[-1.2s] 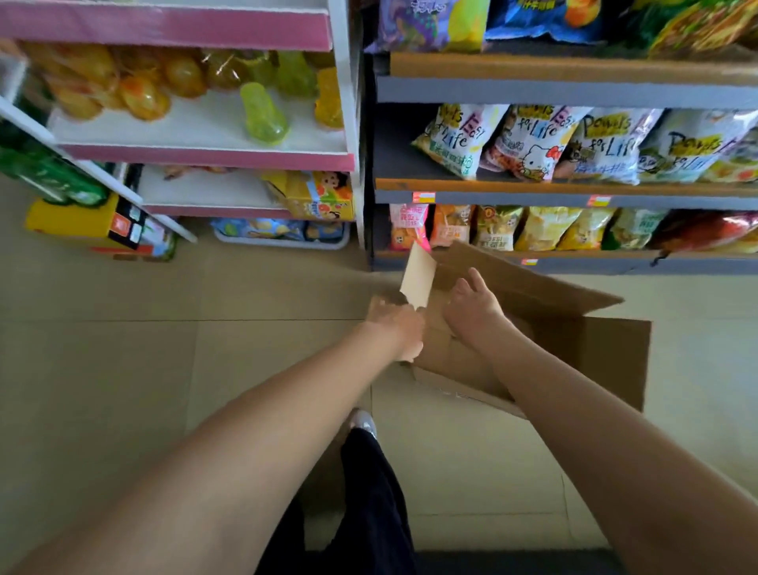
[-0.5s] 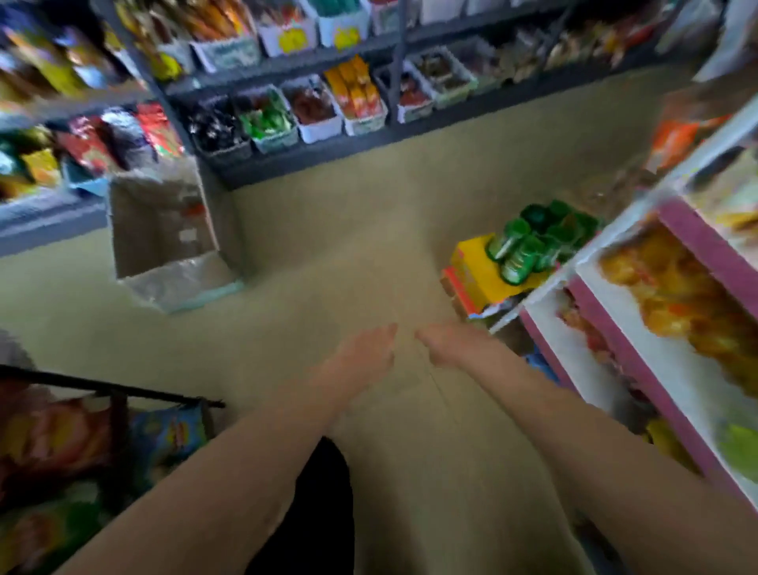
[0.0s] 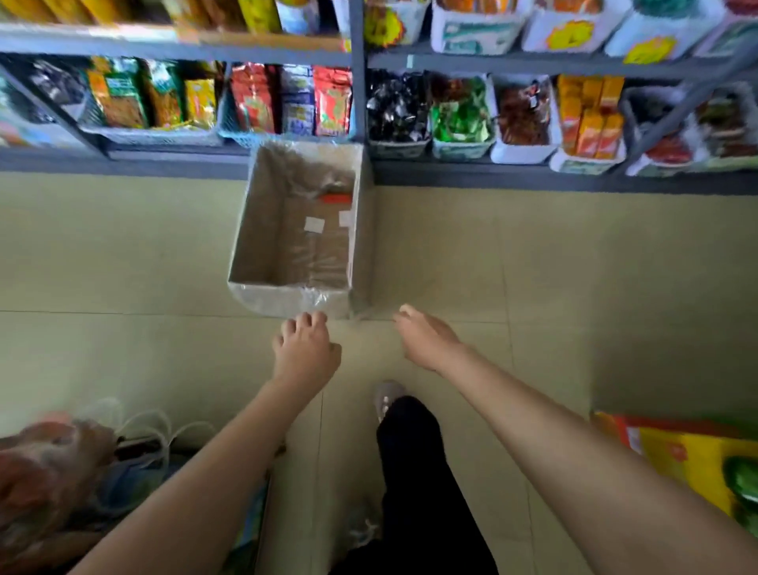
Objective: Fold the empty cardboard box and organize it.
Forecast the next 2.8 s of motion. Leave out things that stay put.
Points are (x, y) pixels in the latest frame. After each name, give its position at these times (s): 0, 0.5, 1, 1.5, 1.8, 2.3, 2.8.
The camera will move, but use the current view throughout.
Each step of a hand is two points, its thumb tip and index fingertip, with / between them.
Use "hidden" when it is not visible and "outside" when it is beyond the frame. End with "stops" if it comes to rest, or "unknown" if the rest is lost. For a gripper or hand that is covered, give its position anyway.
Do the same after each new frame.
plastic-lined cardboard box: (302, 229) (302, 229) (342, 285) (539, 542) outside outside hidden
left hand: (329, 341)/(322, 317) (294, 310)/(282, 291) (351, 273)/(339, 247) outside outside unknown
right hand: (415, 335)/(401, 324) (320, 293)/(318, 295) (395, 240)/(376, 247) outside unknown

